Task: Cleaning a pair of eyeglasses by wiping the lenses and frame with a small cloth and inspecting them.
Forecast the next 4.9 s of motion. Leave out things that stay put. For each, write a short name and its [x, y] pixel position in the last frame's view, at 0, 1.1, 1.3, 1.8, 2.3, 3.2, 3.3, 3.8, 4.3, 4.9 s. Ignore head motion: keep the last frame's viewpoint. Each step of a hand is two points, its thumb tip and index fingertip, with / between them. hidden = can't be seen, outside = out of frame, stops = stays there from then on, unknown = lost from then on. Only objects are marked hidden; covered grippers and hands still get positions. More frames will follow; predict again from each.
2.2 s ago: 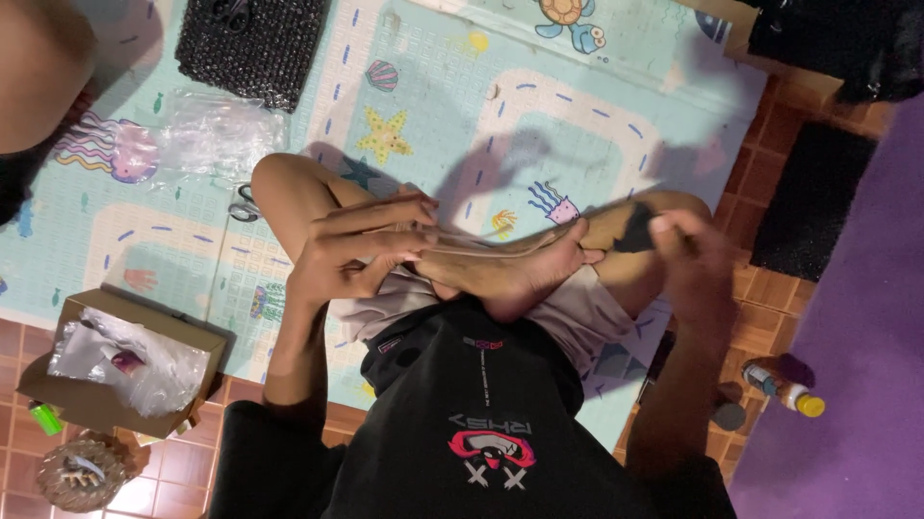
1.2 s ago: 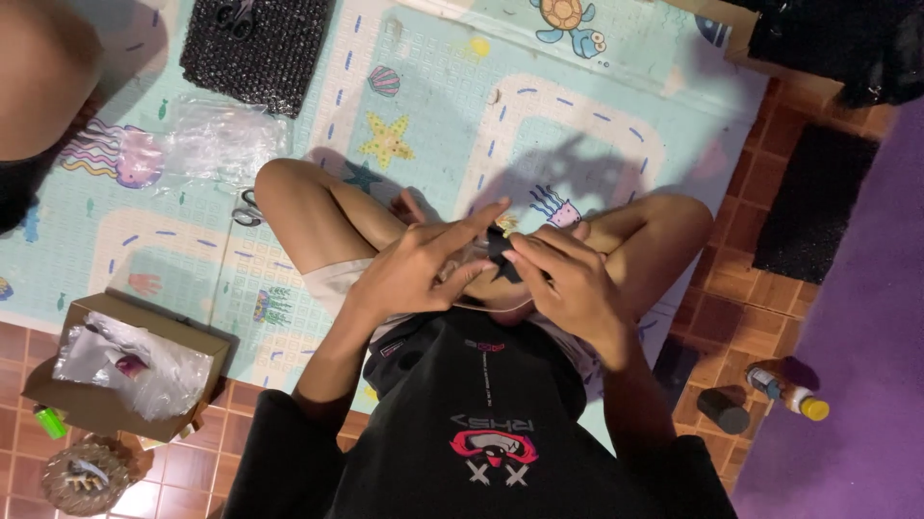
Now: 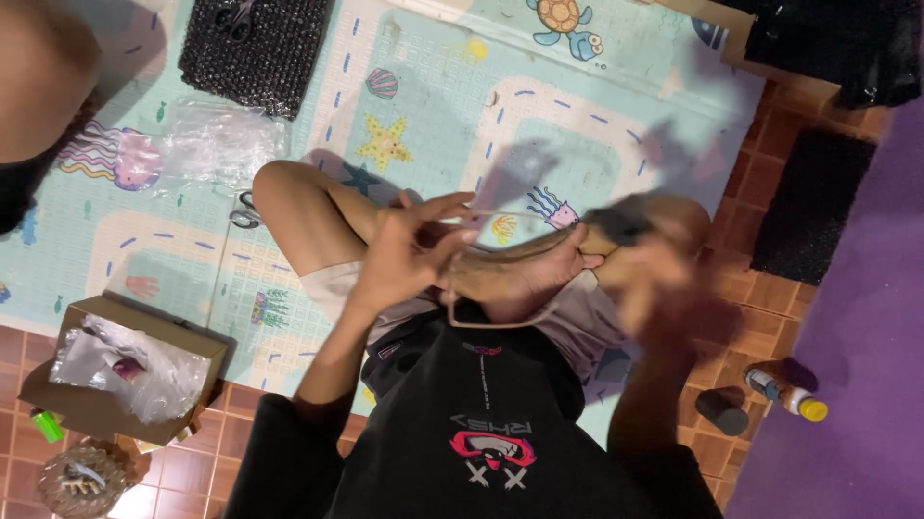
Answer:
clear pink-framed eyeglasses: [465, 274] [493, 288] [493, 293] [485, 293] [466, 276] [482, 293] [477, 290] [475, 287] [471, 273] [474, 245]
small black cleaning cloth: [618, 223] [554, 244] [587, 235] [628, 255] [669, 220] [502, 243] [504, 241] [505, 241] [545, 239] [593, 235]
left hand: [473, 238]/[477, 198] [507, 257]/[513, 237] [497, 253]/[508, 223] [487, 243]/[502, 222] [468, 238]/[478, 207] [495, 262]/[479, 183] [492, 262]/[473, 176] [502, 267]/[470, 164] [483, 257]/[439, 157] [477, 263]/[457, 176]
right hand: [630, 228]/[640, 241] [579, 232]/[560, 231] [618, 231]/[599, 223] [672, 223]/[638, 222] [722, 214]/[682, 185] [532, 240]/[515, 238] [529, 241]/[514, 242] [519, 247]/[506, 248] [566, 244]/[560, 245] [605, 246]/[601, 242]

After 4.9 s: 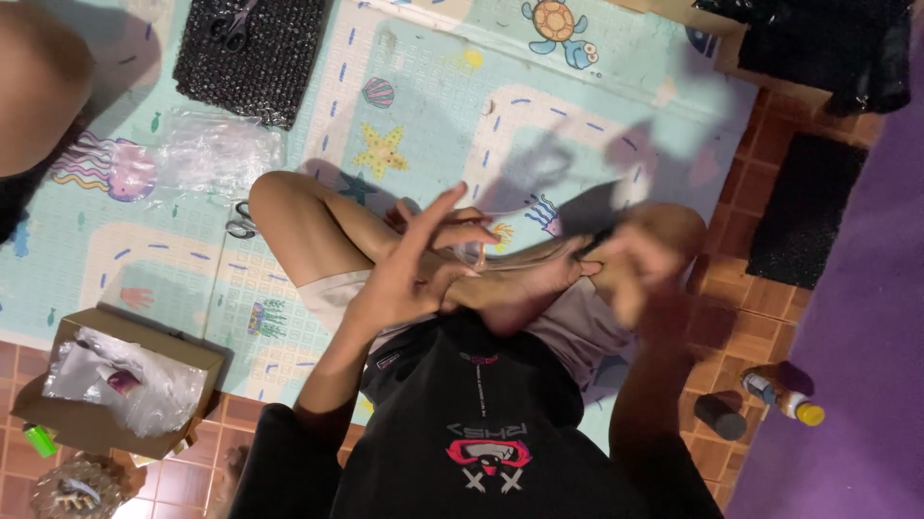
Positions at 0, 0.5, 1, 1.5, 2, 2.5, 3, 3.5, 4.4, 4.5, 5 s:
clear pink-framed eyeglasses: [476, 255] [468, 222] [465, 263] [463, 244] [471, 268] [465, 279] [451, 246] [452, 230] [487, 268] [485, 267] [493, 265]
small black cleaning cloth: [593, 242] [493, 272] [570, 302] [674, 231] [501, 279] [599, 307] [623, 246] [493, 270] [513, 253] [512, 244] [513, 244]
left hand: [479, 272]/[459, 186] [475, 260]/[509, 237] [448, 280]/[435, 217] [465, 253]/[426, 176] [488, 278]/[481, 203] [462, 287]/[421, 186] [441, 213]/[401, 162] [439, 193]/[406, 150] [518, 283]/[514, 237] [524, 290]/[511, 248] [522, 283]/[506, 232]
right hand: [605, 253]/[601, 250] [498, 276]/[499, 266] [566, 292]/[572, 301] [695, 252]/[728, 227] [507, 268]/[499, 261] [600, 292]/[596, 287] [619, 242]/[607, 235] [514, 267]/[498, 259] [530, 244]/[525, 240] [526, 244]/[521, 238] [518, 248]/[520, 235]

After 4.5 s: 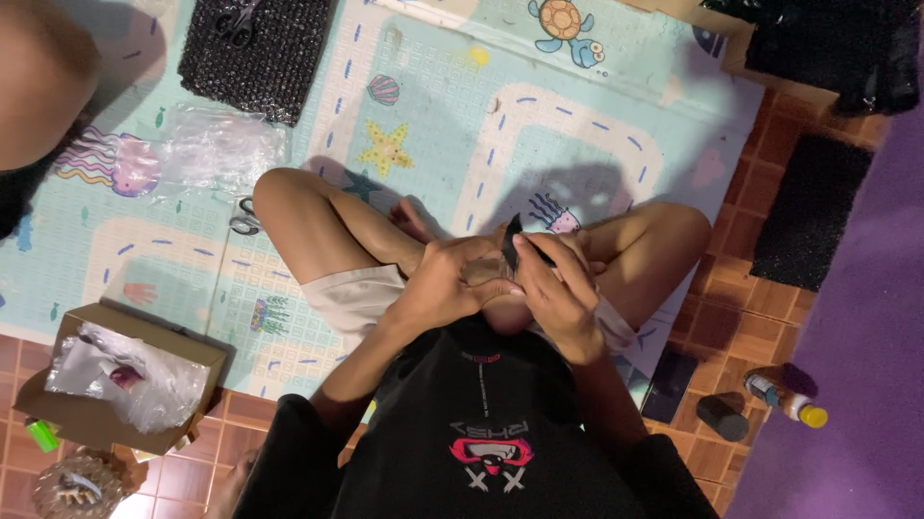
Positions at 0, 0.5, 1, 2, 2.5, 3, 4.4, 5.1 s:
clear pink-framed eyeglasses: [488, 265] [496, 264] [500, 250] [496, 230] [494, 226] [481, 233] [504, 245] [489, 229]
small black cleaning cloth: [515, 242] [516, 242] [574, 212] [586, 238] [531, 283] [589, 301] [523, 235] [581, 258]
left hand: [527, 289]/[514, 247] [524, 282]/[508, 230] [516, 273]/[490, 218] [511, 257]/[518, 233] [502, 260]/[522, 245] [480, 262]/[484, 230] [524, 262]/[514, 222] [498, 261]/[495, 234]
right hand: [529, 243]/[524, 236] [521, 246]/[523, 234] [573, 236]/[575, 222] [601, 245]/[634, 209] [520, 269]/[521, 261] [585, 281]/[585, 273] [530, 235]/[518, 231] [570, 253]/[572, 254]

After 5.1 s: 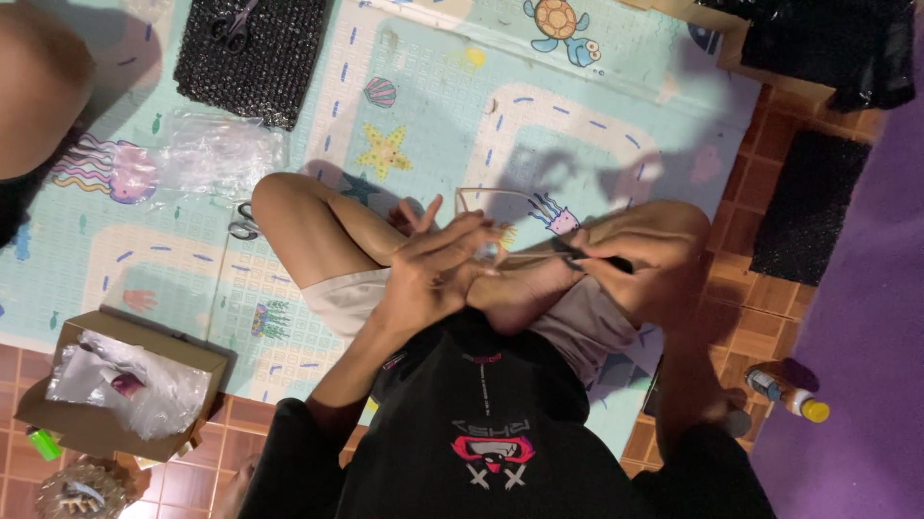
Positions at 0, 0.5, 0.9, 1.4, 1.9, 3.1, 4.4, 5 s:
clear pink-framed eyeglasses: [488, 231] [497, 221] [487, 212] [511, 196] [534, 179] [500, 203] [496, 247] [492, 240]
small black cleaning cloth: [580, 258] [612, 215] [670, 214] [567, 197] [552, 194] [636, 163] [516, 229] [627, 208]
left hand: [497, 263]/[494, 236] [517, 261]/[487, 222] [492, 249]/[450, 205] [525, 243]/[478, 194] [543, 221]/[515, 186] [513, 239]/[498, 233] [517, 262]/[505, 220] [504, 270]/[468, 231]
right hand: [569, 254]/[571, 255] [615, 197]/[648, 190] [697, 195]/[689, 175] [608, 213]/[600, 203] [544, 221]/[547, 177] [657, 154]/[643, 143] [527, 231]/[510, 230] [621, 191]/[629, 192]

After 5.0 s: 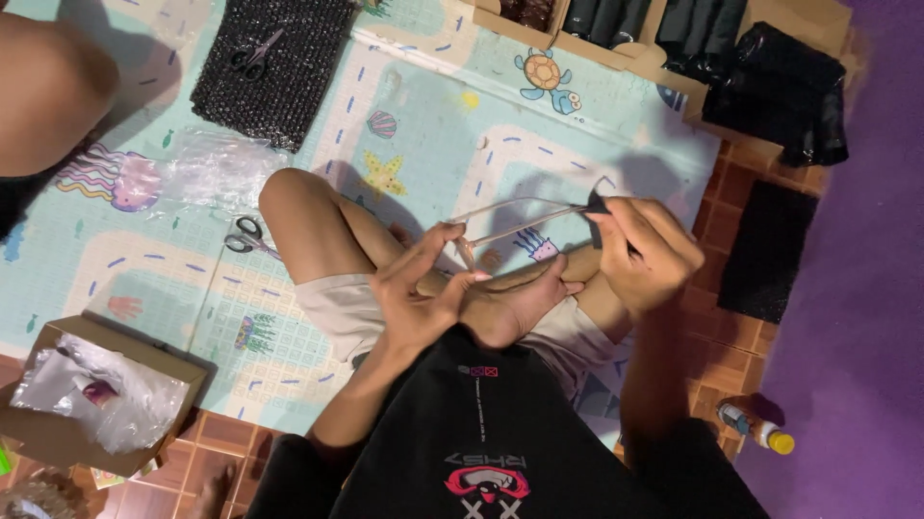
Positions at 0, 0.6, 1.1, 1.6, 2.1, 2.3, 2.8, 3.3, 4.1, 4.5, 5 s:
clear pink-framed eyeglasses: [479, 239] [496, 307] [487, 273] [493, 262] [514, 255] [524, 263] [556, 262] [554, 277] [543, 292] [557, 301] [557, 297]
small black cleaning cloth: [596, 213] [611, 218] [643, 184] [559, 198] [523, 200] [520, 203] [534, 196] [576, 159] [582, 172] [564, 204] [527, 229]
left hand: [489, 268]/[459, 230] [488, 280]/[499, 255] [462, 231]/[494, 237] [465, 223]/[505, 231] [494, 220]/[535, 235] [497, 222]/[536, 238] [509, 225]/[544, 238] [518, 257]/[552, 281] [505, 260]/[538, 275] [519, 258]/[554, 272] [513, 249]/[545, 255]
right hand: [591, 198]/[598, 200] [630, 211]/[623, 213] [648, 175]/[641, 158] [592, 195]/[578, 191] [545, 231]/[551, 215] [531, 215]/[531, 222] [546, 189]/[541, 193] [580, 156]/[577, 156] [595, 174]/[588, 174] [585, 202]/[581, 212] [536, 238]/[539, 249]

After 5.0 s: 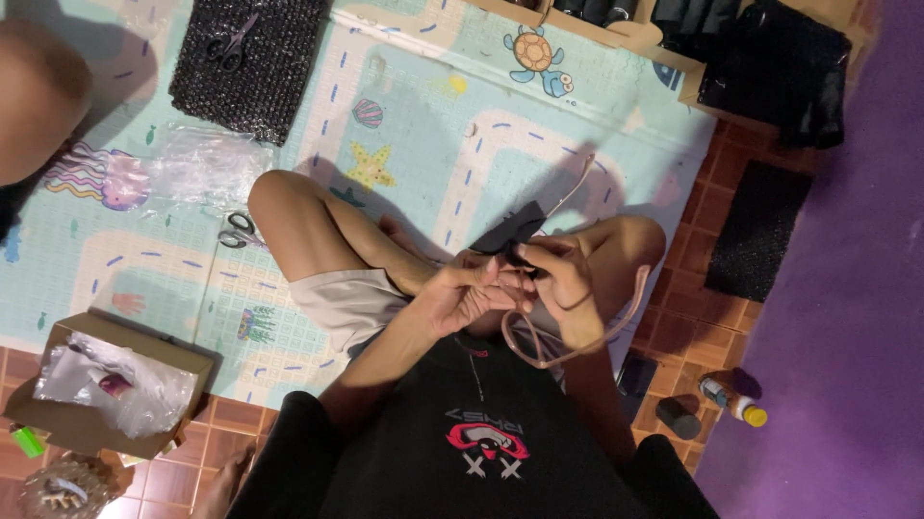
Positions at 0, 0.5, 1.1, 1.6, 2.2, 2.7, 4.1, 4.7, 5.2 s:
clear pink-framed eyeglasses: [537, 306] [537, 304] [549, 329] [509, 266] [503, 261] [489, 240] [508, 257] [487, 223] [483, 227]
small black cleaning cloth: [510, 235] [558, 205] [613, 168] [537, 216] [524, 250] [571, 220] [518, 234] [526, 270] [514, 274]
left hand: [495, 260]/[526, 264] [504, 264]/[537, 277] [522, 286]/[547, 299] [520, 273]/[505, 240] [513, 277]/[498, 242] [497, 264]/[480, 215] [493, 299]/[511, 260] [496, 270]/[512, 220] [488, 265]/[507, 247]
right hand: [519, 244]/[522, 255] [558, 202]/[565, 204] [623, 162]/[627, 162] [559, 254]/[548, 209] [523, 235]/[505, 226] [567, 210]/[563, 202] [514, 222]/[498, 206] [508, 253]/[502, 243] [501, 280]/[504, 261]

